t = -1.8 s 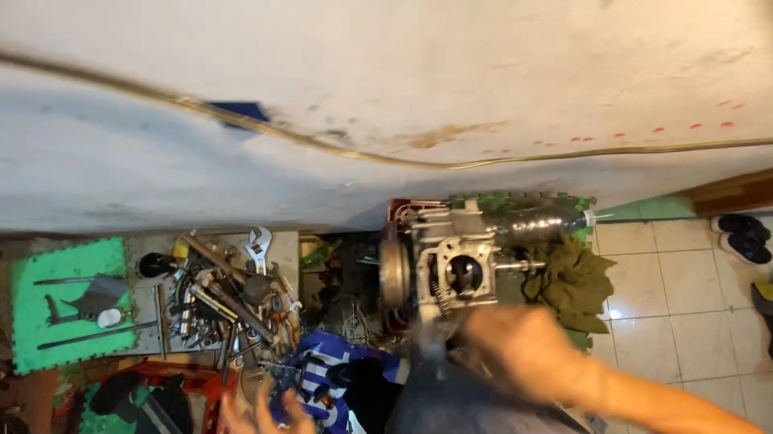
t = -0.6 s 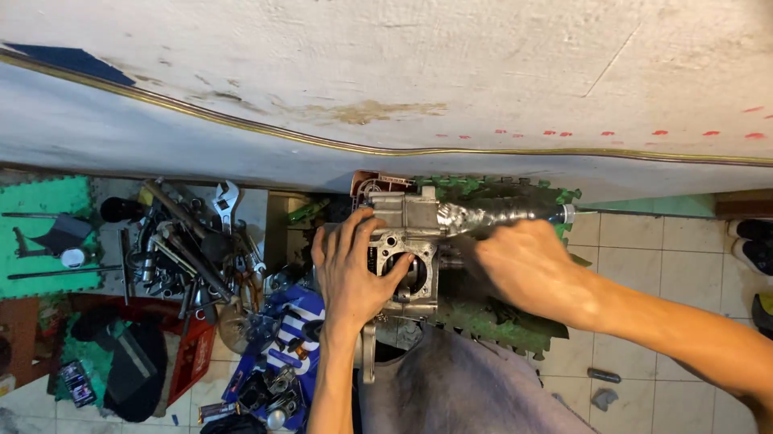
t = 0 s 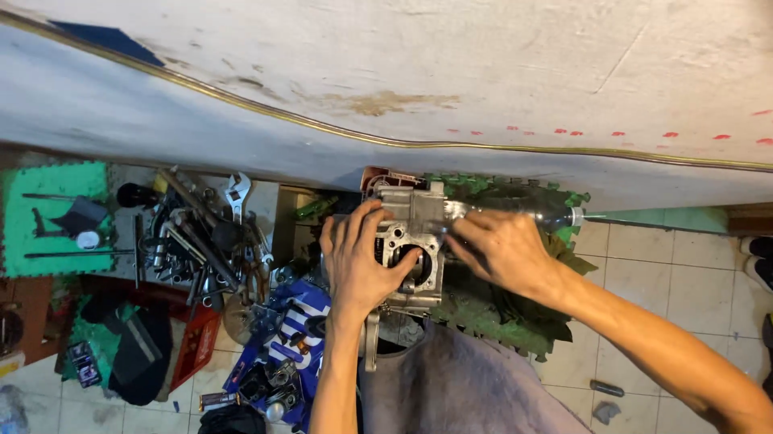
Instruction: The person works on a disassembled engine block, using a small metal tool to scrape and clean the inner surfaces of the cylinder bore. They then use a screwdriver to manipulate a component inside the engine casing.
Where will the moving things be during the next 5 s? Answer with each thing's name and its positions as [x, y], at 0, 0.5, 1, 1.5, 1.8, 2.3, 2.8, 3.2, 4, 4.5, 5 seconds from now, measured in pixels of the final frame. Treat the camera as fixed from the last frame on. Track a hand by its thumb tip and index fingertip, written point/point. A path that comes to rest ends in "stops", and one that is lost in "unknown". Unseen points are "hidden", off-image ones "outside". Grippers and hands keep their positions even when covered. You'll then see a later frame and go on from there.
small metal-handled brush: [453, 236] [433, 198] [488, 216] [490, 222] [449, 233] [447, 222] [479, 234] [476, 243] [483, 251] [480, 257] [520, 249]
right hand: [451, 237]/[457, 228] [449, 231]/[454, 217] [502, 251]/[492, 226] [509, 251]/[497, 233] [464, 250]/[464, 237] [480, 245]/[463, 226] [473, 245]/[461, 227] [457, 235]/[465, 233] [464, 245]/[472, 238] [462, 252]/[472, 248] [497, 247]/[506, 246]

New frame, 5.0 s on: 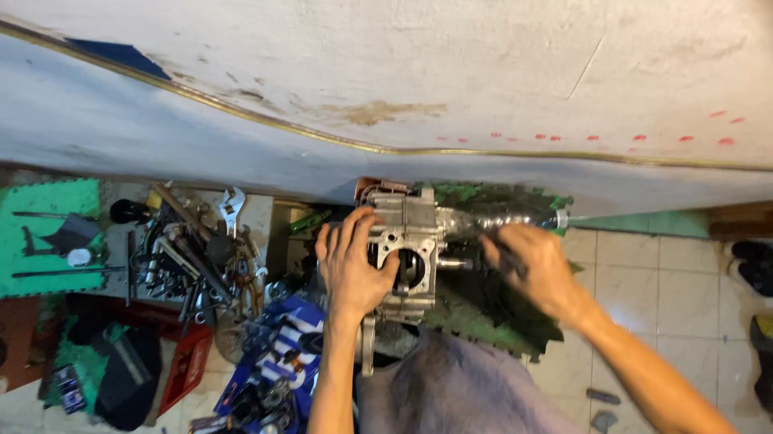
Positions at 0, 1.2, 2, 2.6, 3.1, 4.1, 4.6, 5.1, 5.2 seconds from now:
small metal-handled brush: [504, 254] [463, 242] [455, 248] [447, 245] [437, 244] [447, 231] [437, 244] [419, 237] [407, 240]
left hand: [395, 254]/[379, 220] [394, 250]/[378, 217] [392, 253]/[377, 220] [394, 252]/[377, 218] [394, 253]/[379, 219] [391, 253]/[369, 216] [389, 252]/[363, 215] [358, 264]/[339, 251] [368, 266]/[343, 251]
right hand: [482, 253]/[490, 252] [443, 242]/[449, 234] [433, 254]/[441, 249] [423, 244]/[441, 242] [422, 242]/[434, 236] [426, 231]/[441, 227] [410, 233]/[425, 229] [396, 240]/[408, 234] [392, 239]/[399, 232]

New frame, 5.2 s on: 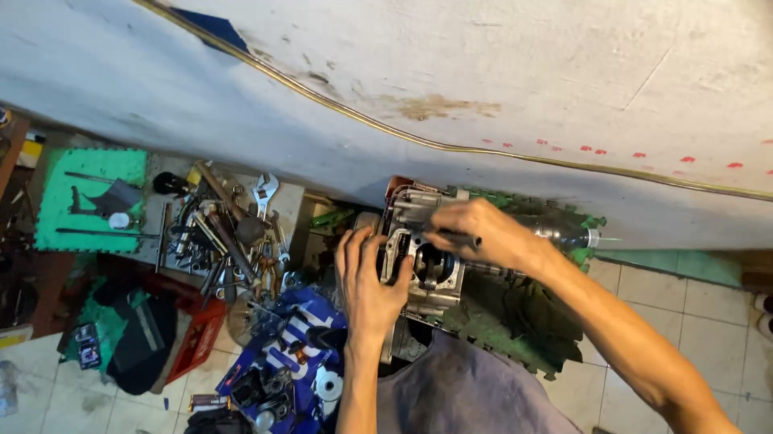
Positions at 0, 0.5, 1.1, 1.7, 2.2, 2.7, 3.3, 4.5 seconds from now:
small metal-handled brush: [449, 236] [422, 197] [395, 226] [393, 218] [395, 216] hidden hidden hidden
left hand: [406, 257]/[385, 238] [403, 254]/[382, 245] [375, 247]/[377, 229] [371, 227]/[377, 215] [391, 223]/[391, 215] [370, 216]/[363, 224] [379, 227]/[382, 218] [382, 239]/[392, 209]
right hand: [435, 233]/[443, 227] [402, 203]/[405, 194] [452, 275]/[431, 238] [460, 248]/[456, 228] [460, 251]/[456, 231] [461, 251]/[460, 231] [469, 251]/[468, 232] [478, 251]/[476, 233]

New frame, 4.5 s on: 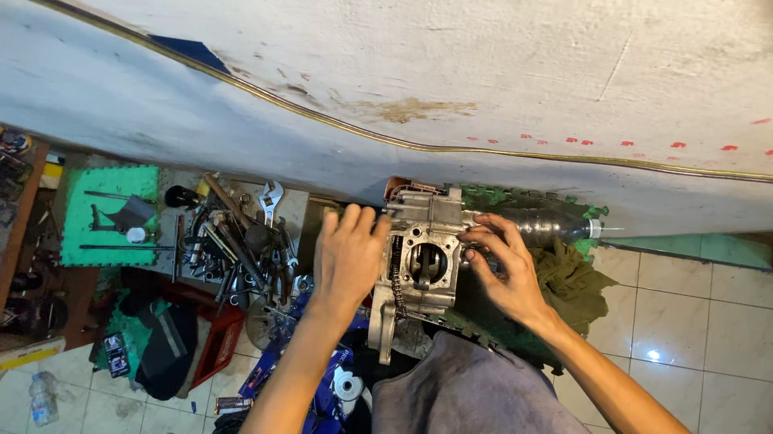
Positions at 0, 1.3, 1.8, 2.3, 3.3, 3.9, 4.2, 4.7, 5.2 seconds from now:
small metal-handled brush: hidden [535, 353] [534, 324] [537, 313] [544, 299] [453, 337] [480, 327] [483, 334] [500, 340]
left hand: [374, 247]/[381, 216] [463, 385]/[466, 387] [372, 240]/[373, 227] [365, 230]/[384, 213] [302, 316]/[280, 307] [416, 321]/[402, 298] [404, 313]/[400, 302] [393, 324]/[414, 294] [415, 310]/[404, 270]
right hand: [469, 254]/[465, 236] [514, 340]/[513, 333] [519, 313]/[525, 307] [521, 304]/[525, 299] [530, 286]/[534, 282] [441, 335]/[450, 328] [467, 328]/[470, 319] [477, 330]/[476, 316] [482, 336]/[490, 332]

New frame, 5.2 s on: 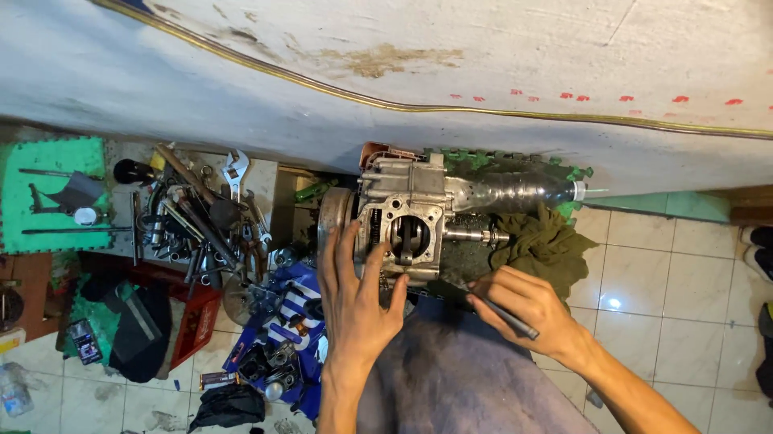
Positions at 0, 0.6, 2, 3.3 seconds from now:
small metal-handled brush: [493, 306] [492, 305] hidden [557, 260]
left hand: [399, 281]/[385, 238] [409, 249]/[409, 223] [420, 255]/[403, 246] [419, 261]/[399, 254]
right hand: [472, 303]/[482, 298] [469, 304]/[476, 298] [503, 254]/[518, 236] [465, 242]/[479, 233]

